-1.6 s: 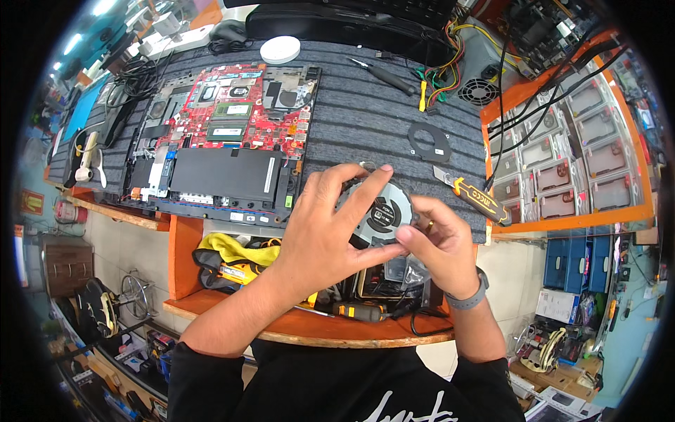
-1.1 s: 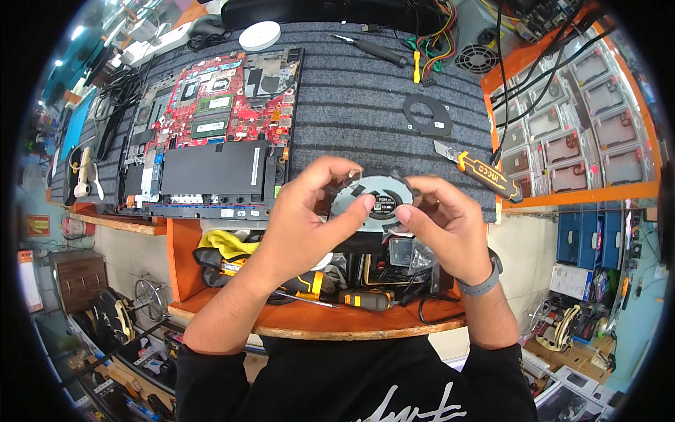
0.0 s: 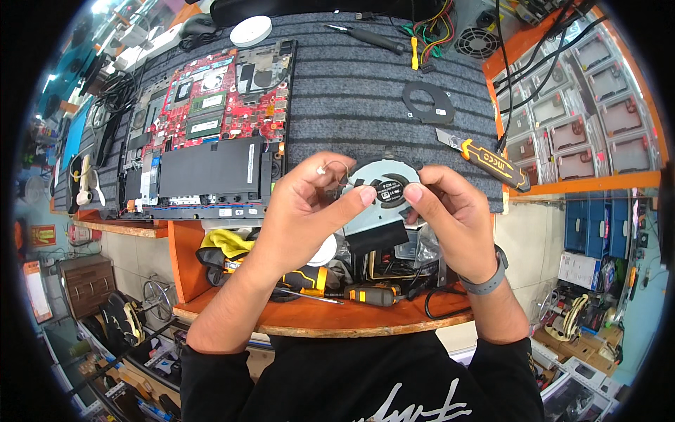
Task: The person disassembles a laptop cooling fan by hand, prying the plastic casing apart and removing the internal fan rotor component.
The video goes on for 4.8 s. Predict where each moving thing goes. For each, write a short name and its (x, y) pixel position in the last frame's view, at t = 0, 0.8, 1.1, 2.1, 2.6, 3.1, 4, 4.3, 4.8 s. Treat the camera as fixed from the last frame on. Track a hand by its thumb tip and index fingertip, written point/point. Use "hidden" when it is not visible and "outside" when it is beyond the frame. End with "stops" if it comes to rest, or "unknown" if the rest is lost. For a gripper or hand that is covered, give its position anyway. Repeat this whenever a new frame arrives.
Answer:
silver and black laptop cooling fan: (380, 200) (380, 197) (384, 197) (385, 198) (386, 200) (386, 199) (387, 198) (386, 199) (396, 214)
left hand: (369, 189)/(368, 169) (363, 198)/(358, 169) (365, 203)/(363, 179) (360, 205)/(352, 188) (360, 210)/(350, 195) (362, 209)/(351, 194) (364, 208)/(351, 196) (363, 208)/(351, 194) (372, 236)/(358, 217)
right hand: (408, 196)/(404, 192) (408, 206)/(408, 174) (410, 204)/(406, 176) (404, 202)/(417, 183) (403, 212)/(424, 201) (405, 209)/(429, 200) (404, 207)/(428, 203) (402, 207)/(427, 204) (402, 236)/(426, 225)

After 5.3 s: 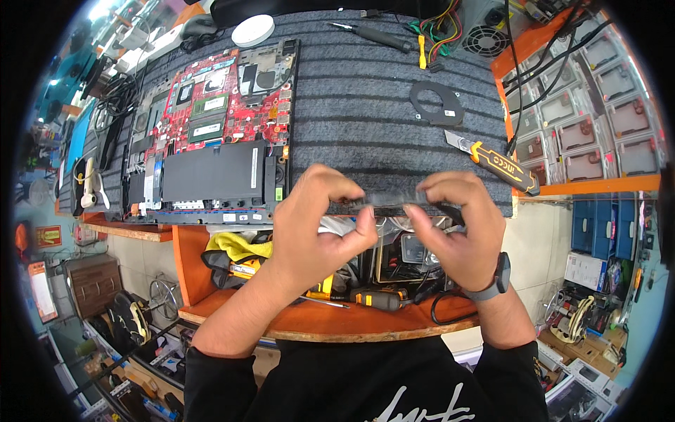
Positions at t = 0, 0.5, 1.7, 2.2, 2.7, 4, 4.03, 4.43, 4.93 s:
silver and black laptop cooling fan: (393, 199) (399, 175) (385, 194) (385, 191) (383, 195) (381, 168) (383, 165) (351, 191) (361, 208)
left hand: (367, 211)/(355, 194) (372, 198)/(353, 161) (362, 201)/(345, 178) (365, 199)/(350, 175) (360, 202)/(342, 184) (359, 184)/(340, 160) (360, 183)/(340, 157) (385, 250)/(370, 135) (380, 265)/(386, 163)
right hand: (406, 217)/(431, 193) (403, 195)/(413, 155) (400, 205)/(415, 179) (400, 203)/(416, 177) (397, 203)/(413, 174) (411, 193)/(425, 162) (414, 194)/(430, 164) (407, 248)/(407, 213) (426, 215)/(426, 203)

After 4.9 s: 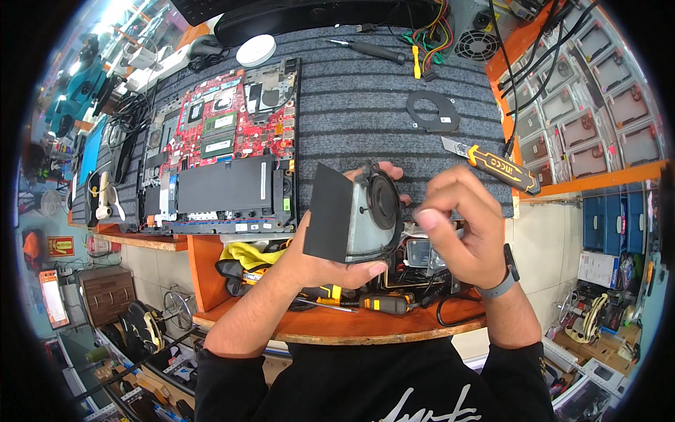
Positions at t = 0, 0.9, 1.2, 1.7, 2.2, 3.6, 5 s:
silver and black laptop cooling fan: (362, 214) (363, 189) (367, 193) (371, 199) (373, 210) (360, 208) (394, 189)
left hand: (382, 267)/(383, 171) (376, 210)/(379, 185) (378, 216)/(377, 189) (384, 215)/(380, 193) (366, 217)/(386, 173) (325, 184)/(388, 175) (343, 183)/(383, 172)
right hand: (421, 217)/(421, 206) (398, 215)/(405, 186) (393, 215)/(401, 192) (399, 218)/(414, 206) (403, 222)/(413, 208) (380, 250)/(375, 195) (404, 226)/(410, 172)

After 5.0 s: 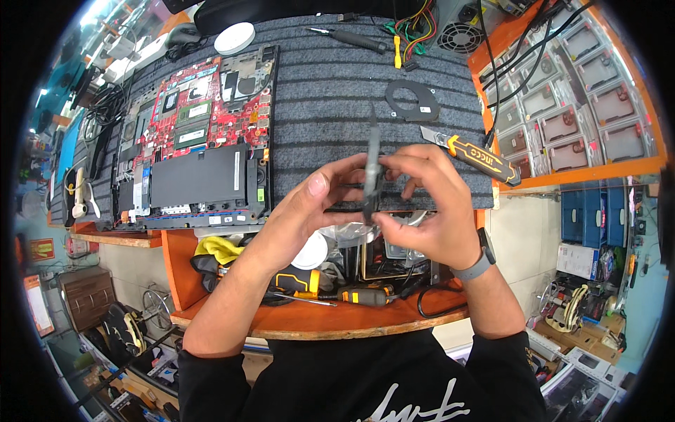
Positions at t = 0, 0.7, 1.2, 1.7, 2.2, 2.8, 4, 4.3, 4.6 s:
silver and black laptop cooling fan: (372, 178) (370, 175) (421, 149) (387, 179) (359, 195) (396, 174) (382, 209) (380, 210) (373, 208)
left hand: (320, 171)/(361, 162) (365, 202)/(378, 171) (335, 158)/(368, 162) (336, 176)/(377, 174) (349, 191)/(381, 179) (316, 159)/(370, 166) unknown
right hand: (383, 216)/(389, 161) (377, 217)/(373, 168) (423, 190)/(421, 142) (388, 218)/(392, 163) (373, 236)/(373, 184) (387, 220)/(400, 164) (397, 226)/(365, 187) (395, 227)/(365, 187) (402, 206)/(368, 188)

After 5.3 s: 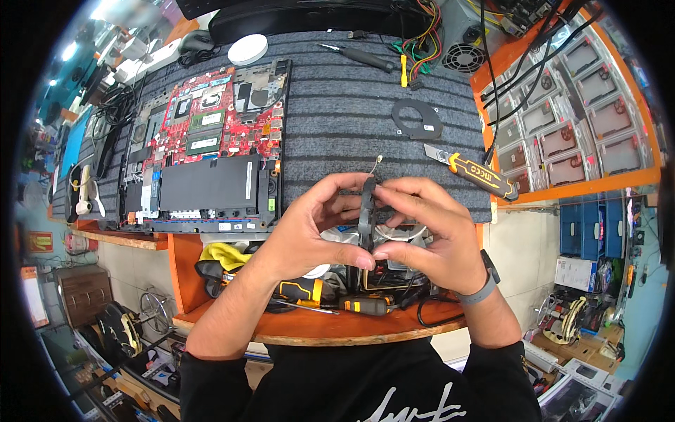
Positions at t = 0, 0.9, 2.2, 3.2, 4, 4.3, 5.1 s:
silver and black laptop cooling fan: (367, 222) (362, 227) (366, 236) (363, 223) stops
left hand: (370, 267)/(369, 178) (347, 211)/(375, 216) (349, 197)/(378, 214) (355, 208)/(377, 186) (355, 210)/(372, 188) (358, 204)/(377, 192) (342, 188)/(367, 187)
right hand: (377, 252)/(377, 189) (371, 257)/(376, 196) (372, 255)/(382, 201) (367, 246)/(375, 188) (366, 249)/(373, 194) (364, 247)/(377, 195) (369, 244)/(385, 190)

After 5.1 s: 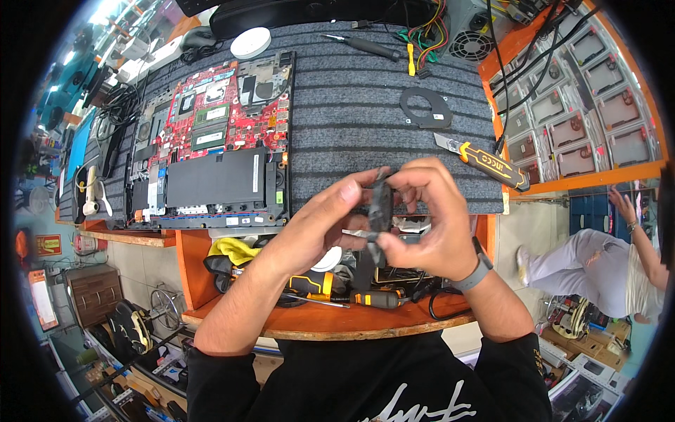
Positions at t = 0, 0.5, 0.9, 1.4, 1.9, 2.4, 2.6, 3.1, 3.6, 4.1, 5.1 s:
silver and black laptop cooling fan: (378, 217) (424, 207) (402, 207) (380, 222) (403, 208) (432, 198) (435, 198) (382, 217) (383, 213) (360, 198) (389, 225)
left hand: (351, 179)/(377, 177) (336, 165)/(375, 166) (348, 178)/(379, 168) (377, 222)/(389, 178) (348, 186)/(381, 164) (334, 172)/(376, 161) (336, 173)/(377, 163) (356, 185)/(384, 179) (359, 184)/(379, 187) (334, 174)/(370, 161) (383, 221)/(385, 191)
right hand: (380, 236)/(396, 180) (421, 217)/(423, 166) (402, 223)/(415, 171) (383, 241)/(396, 187) (400, 231)/(413, 175) (430, 205)/(431, 159) (430, 206)/(432, 159) (384, 235)/(402, 185) (383, 230)/(403, 181) (447, 186)/(453, 173) (468, 197)/(435, 191)

